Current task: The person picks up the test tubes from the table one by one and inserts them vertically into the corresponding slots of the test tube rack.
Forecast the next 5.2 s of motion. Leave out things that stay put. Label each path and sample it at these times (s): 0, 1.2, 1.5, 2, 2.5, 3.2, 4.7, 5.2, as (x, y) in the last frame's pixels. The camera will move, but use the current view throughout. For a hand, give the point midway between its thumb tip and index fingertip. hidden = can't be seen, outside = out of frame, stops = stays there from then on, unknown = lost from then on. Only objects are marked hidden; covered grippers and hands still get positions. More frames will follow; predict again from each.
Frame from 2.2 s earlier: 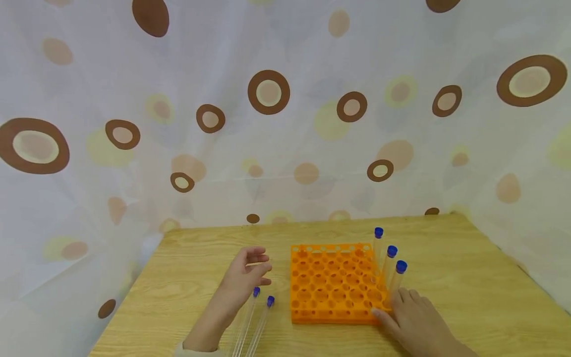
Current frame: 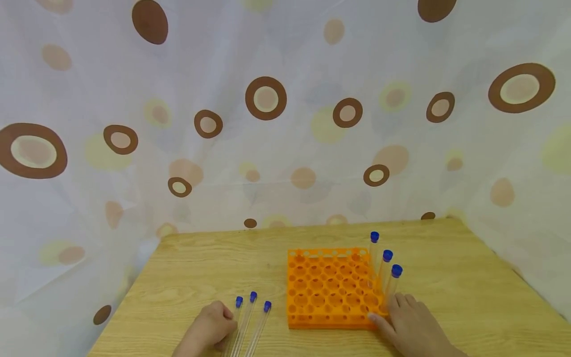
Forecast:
clear test tube with blue cap: (231, 330) (232, 319) (238, 309) (261, 299) (296, 298) (340, 289) (359, 289) (363, 291)
left hand: (239, 318) (245, 297) (252, 284) (273, 274) (306, 279) (347, 272) (370, 276) (372, 282)

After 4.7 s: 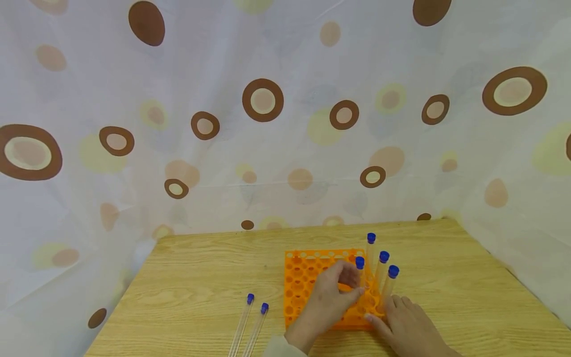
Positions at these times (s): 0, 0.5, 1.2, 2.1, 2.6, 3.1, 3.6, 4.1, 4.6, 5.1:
left hand: (367, 277) (368, 282) (369, 285) (346, 275) (296, 263) (266, 271) (252, 290) (248, 309) (251, 314) (250, 317)

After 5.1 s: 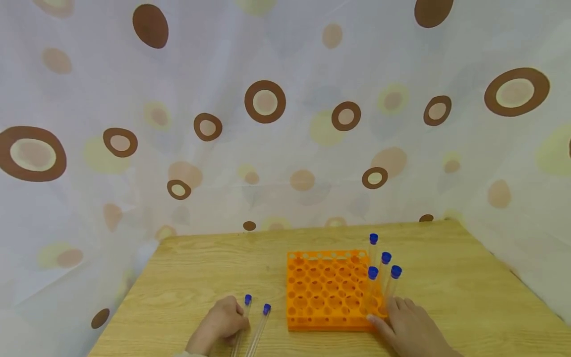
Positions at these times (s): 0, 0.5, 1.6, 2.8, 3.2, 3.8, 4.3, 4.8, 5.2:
clear test tube with blue cap: (240, 331) (240, 327) (284, 298) (346, 263) (357, 265) (358, 275) stops
left hand: (252, 317) (250, 312) (297, 274) (353, 246) (362, 250) (367, 261) stops

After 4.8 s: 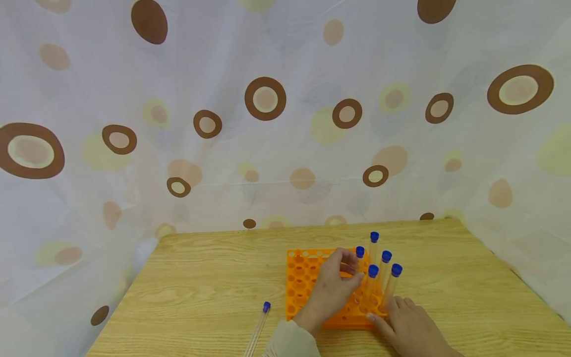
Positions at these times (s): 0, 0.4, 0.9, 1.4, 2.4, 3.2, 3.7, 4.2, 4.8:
clear test tube with blue cap: (256, 335) (256, 335) (256, 335) (256, 335) (256, 335) (251, 338) (251, 338) (251, 335) (255, 320)
left hand: (366, 264) (365, 263) (343, 252) (314, 252) (270, 284) (265, 329) (263, 329) (264, 328) (272, 309)

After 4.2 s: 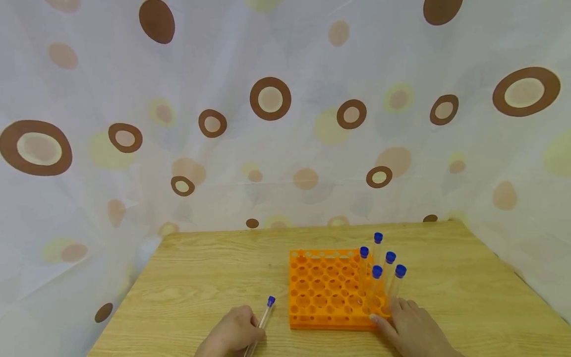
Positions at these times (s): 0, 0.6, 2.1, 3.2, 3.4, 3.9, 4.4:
clear test tube with blue cap: (259, 332) (263, 318) (329, 254) (363, 252) (363, 255) stops
left hand: (267, 327) (275, 308) (334, 245) (365, 245) (367, 250) (366, 257) (363, 257)

